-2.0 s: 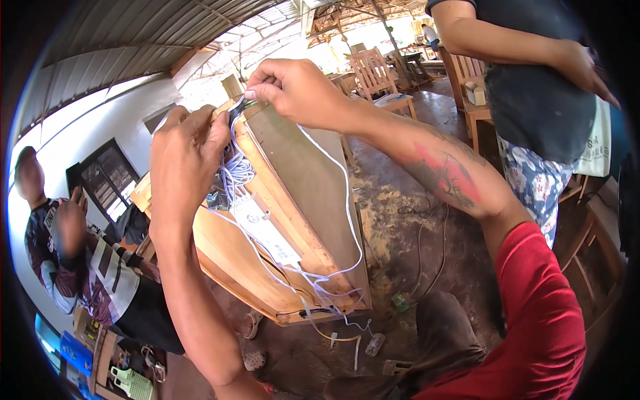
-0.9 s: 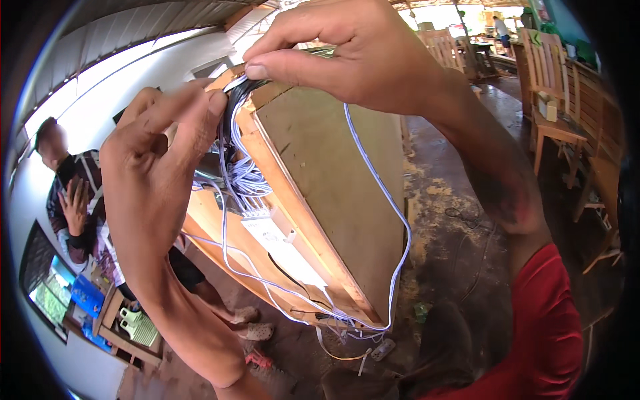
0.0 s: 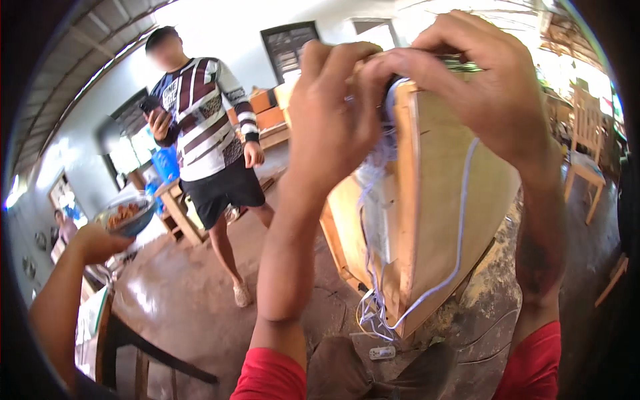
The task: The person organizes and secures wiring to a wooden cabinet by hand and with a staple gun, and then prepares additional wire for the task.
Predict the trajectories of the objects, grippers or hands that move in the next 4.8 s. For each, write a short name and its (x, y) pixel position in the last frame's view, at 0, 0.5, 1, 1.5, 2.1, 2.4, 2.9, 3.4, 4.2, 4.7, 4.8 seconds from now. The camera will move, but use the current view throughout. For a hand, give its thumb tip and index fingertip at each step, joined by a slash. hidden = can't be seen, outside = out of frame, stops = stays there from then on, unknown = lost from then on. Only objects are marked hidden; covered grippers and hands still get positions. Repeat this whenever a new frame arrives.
white electrical wire with black taped splice: (463, 205) (418, 229) (446, 214) (431, 218) (420, 240) (409, 241) (411, 242) (407, 244) (397, 250) (405, 247) (405, 249)
left hand: (376, 65)/(372, 53) (335, 81)/(334, 60) (353, 96)/(347, 64) (342, 95)/(327, 56) (345, 89)/(332, 61) (346, 92)/(332, 60) (341, 92)/(326, 58) (343, 103)/(321, 54) (335, 103)/(322, 59) (340, 102)/(326, 55) (343, 102)/(328, 55)
right hand: (403, 60)/(421, 58) (360, 74)/(388, 66) (375, 75)/(400, 73) (353, 69)/(388, 67) (398, 149)/(368, 85) (393, 162)/(355, 89) (367, 141)/(353, 86) (372, 136)/(348, 92) (374, 122)/(351, 97) (378, 122)/(358, 99) (376, 126)/(360, 94)

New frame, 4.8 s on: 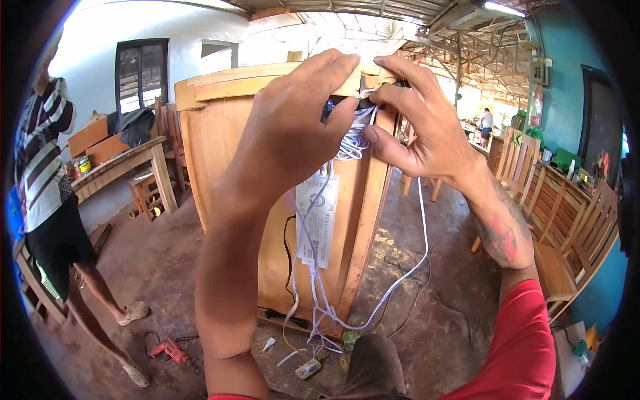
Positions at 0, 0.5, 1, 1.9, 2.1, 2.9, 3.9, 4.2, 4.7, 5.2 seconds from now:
white electrical wire with black taped splice: (422, 208) (423, 203) (429, 209) (418, 201) (416, 196) (432, 199) (422, 207) (414, 204) (428, 190) (427, 200)
left hand: (346, 99)/(354, 57) (344, 100)/(350, 57) (355, 103)/(353, 57) (349, 103)/(338, 69) (339, 118)/(348, 99) (384, 124)/(381, 90) (397, 115)/(378, 88) (390, 109)/(376, 88) (400, 128)/(396, 92) (380, 130)/(379, 85)
right hand: (376, 124)/(378, 97) (369, 119)/(371, 95) (393, 121)/(385, 102) (391, 80)/(375, 71) (392, 81)/(372, 68) (397, 88)/(377, 64) (387, 107)/(391, 86) (379, 101)/(385, 84) (405, 92)/(396, 90) (394, 87)/(388, 88)

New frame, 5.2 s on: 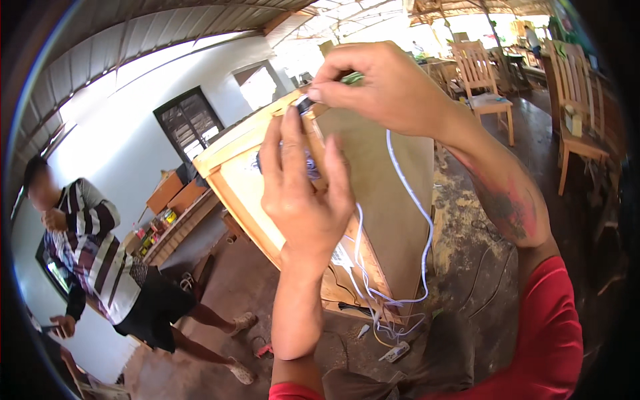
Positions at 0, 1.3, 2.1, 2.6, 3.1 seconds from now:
white electrical wire with black taped splice: (410, 192) (411, 184) (412, 179) (395, 198) (397, 191)
left hand: (328, 140)/(293, 107) (278, 106)/(277, 90) (281, 112)/(280, 87) (291, 113)/(279, 89) (289, 127)/(271, 92)
right hand: (317, 93)/(325, 91) (318, 101)/(315, 91) (314, 101)/(316, 80) (317, 95)/(307, 82) (310, 91)/(320, 77)

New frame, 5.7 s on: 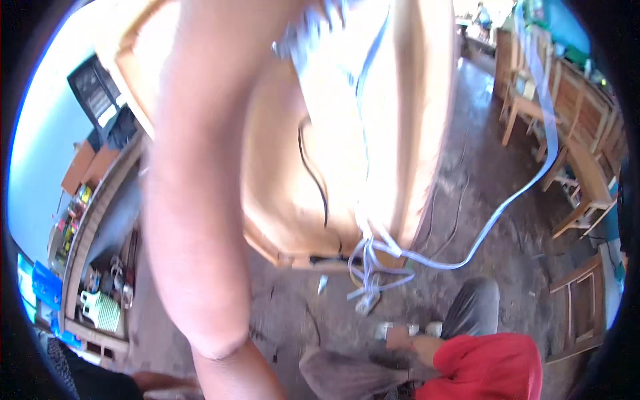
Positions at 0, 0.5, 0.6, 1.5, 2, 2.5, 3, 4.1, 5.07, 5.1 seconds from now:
white electrical wire with black taped splice: (548, 160) (528, 106) (535, 102) (540, 126) (542, 129) (539, 122) (537, 132) (541, 148) (531, 114) (534, 116)
metal staple gun: (397, 330) (499, 205) (560, 150) hidden hidden hidden hidden hidden (613, 197) (599, 213)
right hand: (387, 333)/(388, 328) (489, 217)/(487, 208) (550, 163)/(554, 138) unknown

